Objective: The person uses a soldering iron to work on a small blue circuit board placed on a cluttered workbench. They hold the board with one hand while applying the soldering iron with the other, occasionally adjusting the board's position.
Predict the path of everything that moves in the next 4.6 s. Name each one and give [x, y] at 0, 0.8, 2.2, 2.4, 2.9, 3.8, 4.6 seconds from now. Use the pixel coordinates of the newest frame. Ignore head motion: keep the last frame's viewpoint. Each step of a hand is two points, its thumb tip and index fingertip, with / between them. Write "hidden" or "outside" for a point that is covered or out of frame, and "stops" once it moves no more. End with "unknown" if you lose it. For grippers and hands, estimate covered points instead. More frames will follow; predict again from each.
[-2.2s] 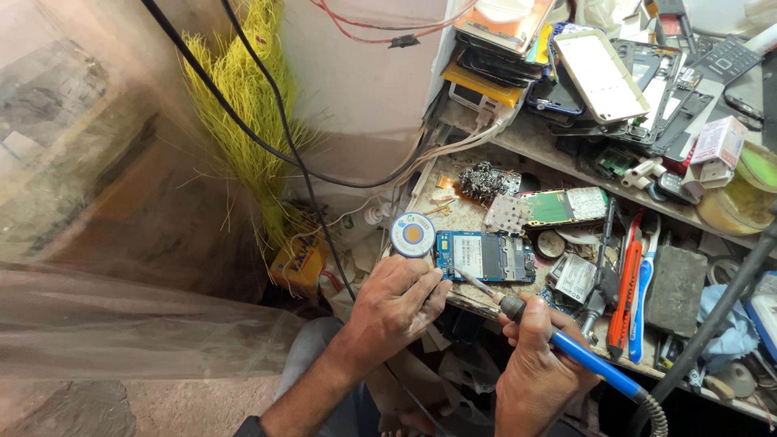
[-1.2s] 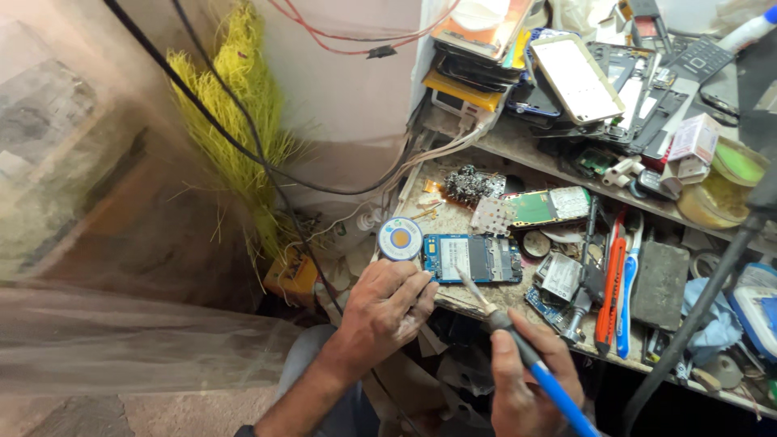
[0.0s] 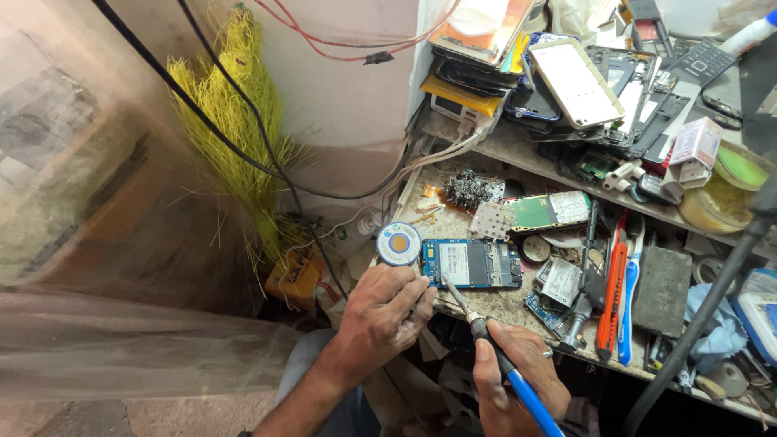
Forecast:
right hand: [481, 343]/[494, 324] [480, 343]/[493, 323] [499, 335]/[506, 319] [493, 335]/[501, 320] [474, 347]/[486, 326] stops

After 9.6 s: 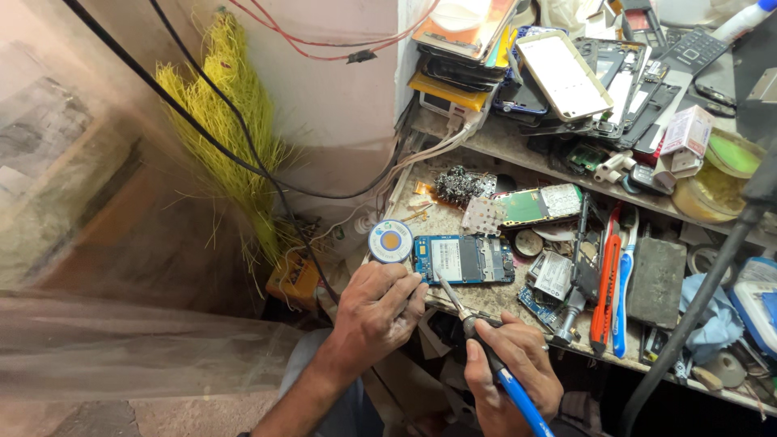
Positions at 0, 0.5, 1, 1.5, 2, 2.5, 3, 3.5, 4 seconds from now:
blue-handled soldering iron: [486, 347] [497, 366] [493, 392] [522, 384] [538, 384] [579, 404] [564, 383] [574, 382] [559, 381]
blue phone circuit board: [463, 260] [463, 260] [463, 260] [463, 260] [473, 303] [503, 298] [419, 241] [459, 291] [478, 285]
left hand: [425, 290]/[421, 280] [411, 301]/[408, 293] [396, 324]/[392, 301] [409, 315]/[421, 239] [438, 290]/[450, 242] [436, 281]/[470, 259] [371, 228]/[388, 215] [424, 266]/[432, 254] [439, 263]/[428, 235]
right hand: [471, 343]/[481, 324] [484, 366]/[500, 347] [474, 385]/[493, 369] [508, 386]/[523, 362] [527, 383]/[541, 360] [569, 402]/[586, 383] [555, 382]/[570, 361] [574, 389]/[579, 363] [550, 378]/[560, 356]

